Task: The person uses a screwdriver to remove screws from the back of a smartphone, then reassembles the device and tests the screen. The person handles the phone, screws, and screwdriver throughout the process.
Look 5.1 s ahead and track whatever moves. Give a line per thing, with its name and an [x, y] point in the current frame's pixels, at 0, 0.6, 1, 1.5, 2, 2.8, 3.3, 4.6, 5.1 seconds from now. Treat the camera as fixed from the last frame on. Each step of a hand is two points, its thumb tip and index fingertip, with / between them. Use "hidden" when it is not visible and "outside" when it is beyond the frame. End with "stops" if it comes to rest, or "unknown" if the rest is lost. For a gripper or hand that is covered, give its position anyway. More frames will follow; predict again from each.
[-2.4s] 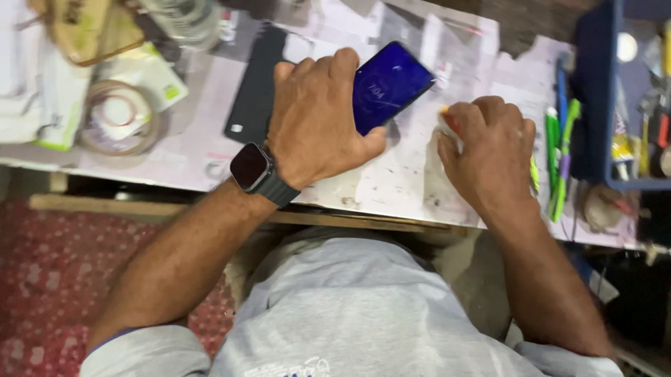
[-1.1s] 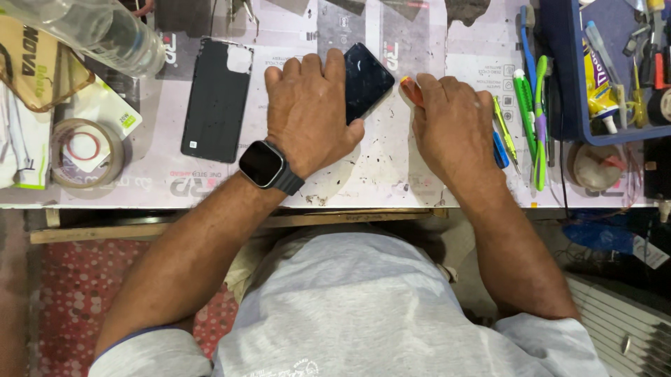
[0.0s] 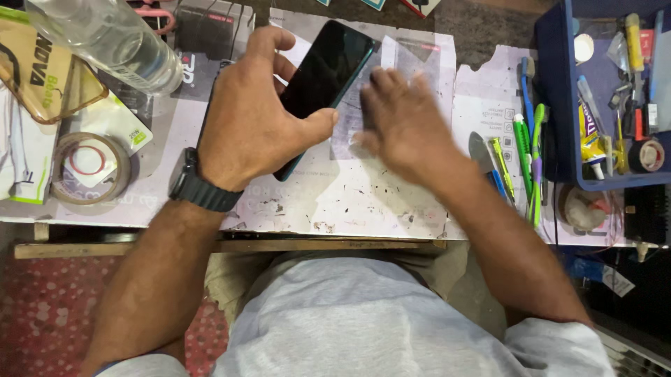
teal smartphone: [318, 96] [339, 117] [342, 116] [372, 132] [390, 115] [398, 107] [393, 120] [372, 115] [363, 109]
orange and yellow screwdriver: hidden [416, 109] [433, 112] [505, 99] [437, 129] [437, 129] [437, 129] [462, 91] [516, 86]
bunch of metal screwdriver bits: hidden hidden hidden hidden [457, 130] [457, 130] [457, 130] [457, 130] [475, 108]
left hand: [329, 117]/[286, 41] [362, 147]/[335, 58] [359, 139]/[335, 81] [381, 137]/[385, 102] [411, 115]/[387, 97] [349, 76]/[379, 83] [376, 78]/[389, 95] [365, 115]/[358, 57] [463, 121]/[459, 99]
right hand: [349, 135]/[360, 80] [422, 132]/[418, 98] [433, 120]/[431, 94] [493, 112]/[512, 69] [400, 179]/[413, 128] [394, 137]/[395, 117] [399, 157]/[401, 116] [451, 91]/[469, 65] [512, 85]/[534, 68]

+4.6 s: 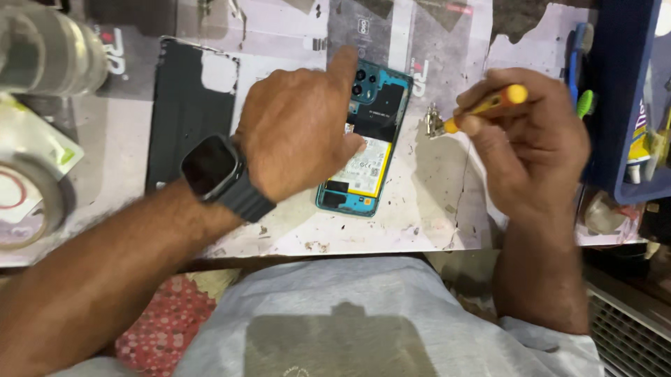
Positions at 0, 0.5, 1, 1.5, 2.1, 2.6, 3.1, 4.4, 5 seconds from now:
teal smartphone: [365, 136] [344, 132] stops
orange and yellow screwdriver: [482, 111] [551, 104] outside outside outside [670, 163] [597, 208] outside [608, 250]
bunch of metal screwdriver bits: [433, 123] [467, 105] [517, 80] [562, 98] [552, 94] [583, 106] [576, 171] [540, 161] [554, 142]
left hand: [357, 139]/[346, 64] [481, 149]/[477, 121] [549, 93]/[539, 76] [544, 66]/[547, 62] [545, 79]/[557, 75] [572, 123]/[573, 108] [563, 187]/[553, 174] [534, 163]/[528, 160] [552, 235]/[556, 209]
right hand: [468, 113]/[495, 80] [548, 108]/[578, 83] outside outside outside outside [560, 186]/[594, 179] [660, 253]/[654, 241] [584, 256]/[569, 253]

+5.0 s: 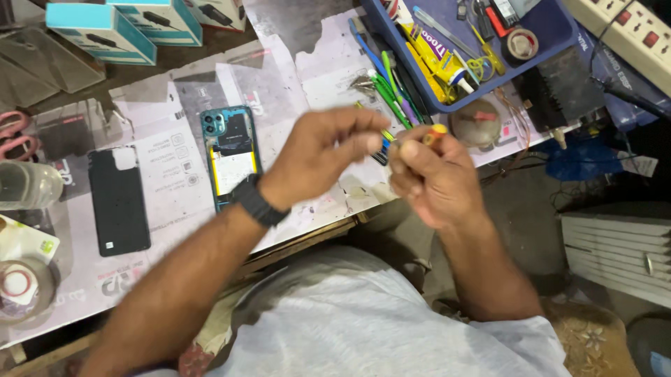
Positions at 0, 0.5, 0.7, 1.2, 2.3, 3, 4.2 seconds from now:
teal smartphone: [233, 160] [233, 160] [233, 160] [233, 160] [233, 160] [266, 141] [265, 136]
orange and yellow screwdriver: [430, 136] [390, 139] [373, 126] [358, 137] [343, 143] [302, 88] [273, 104]
left hand: [377, 143]/[384, 126] [317, 146]/[325, 134] [317, 168]/[313, 152] [302, 174]/[303, 161] [276, 186]/[276, 185] [257, 173]/[259, 169] [257, 176]/[261, 171]
right hand: [413, 148]/[410, 153] [386, 134]/[374, 136] [374, 121]/[381, 93] [355, 133]/[366, 112] [349, 129]/[349, 129] [304, 100]/[302, 67] [281, 112]/[264, 79]

